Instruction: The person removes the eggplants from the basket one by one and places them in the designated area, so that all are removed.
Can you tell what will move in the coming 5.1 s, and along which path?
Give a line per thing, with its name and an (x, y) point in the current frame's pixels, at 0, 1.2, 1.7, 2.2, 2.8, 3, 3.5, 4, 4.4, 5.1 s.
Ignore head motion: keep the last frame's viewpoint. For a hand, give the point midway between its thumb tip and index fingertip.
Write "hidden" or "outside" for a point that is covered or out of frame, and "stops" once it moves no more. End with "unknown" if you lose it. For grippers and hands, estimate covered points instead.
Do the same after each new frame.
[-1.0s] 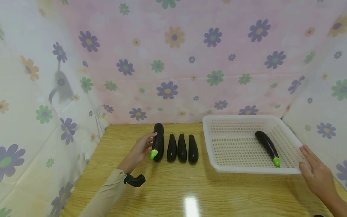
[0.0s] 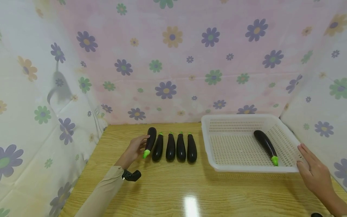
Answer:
left hand: (152, 136) (151, 140) (150, 140) (147, 138) (161, 131) (168, 130) (184, 131) (198, 130) (207, 130) (227, 127)

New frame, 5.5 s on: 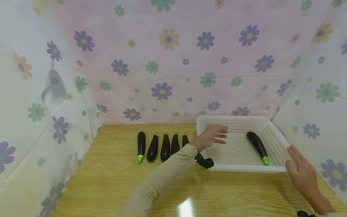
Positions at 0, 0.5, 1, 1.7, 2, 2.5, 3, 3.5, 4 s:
dark purple eggplant with green stem: (258, 146) (258, 146) (258, 146) (263, 144) (263, 142) (263, 141) (261, 134) (258, 132) (245, 129)
left hand: (232, 129) (244, 133) (256, 138) (267, 142) (272, 142) (277, 144) (270, 136) (261, 134) (248, 130)

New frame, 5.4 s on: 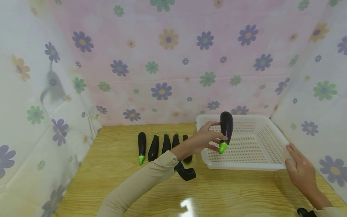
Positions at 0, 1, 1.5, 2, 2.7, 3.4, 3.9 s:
dark purple eggplant with green stem: (226, 130) (201, 133) (182, 132) (170, 135) (155, 136) (138, 137) (130, 141)
left hand: (228, 130) (202, 133) (183, 133) (170, 135) (155, 135) (138, 139) (130, 142)

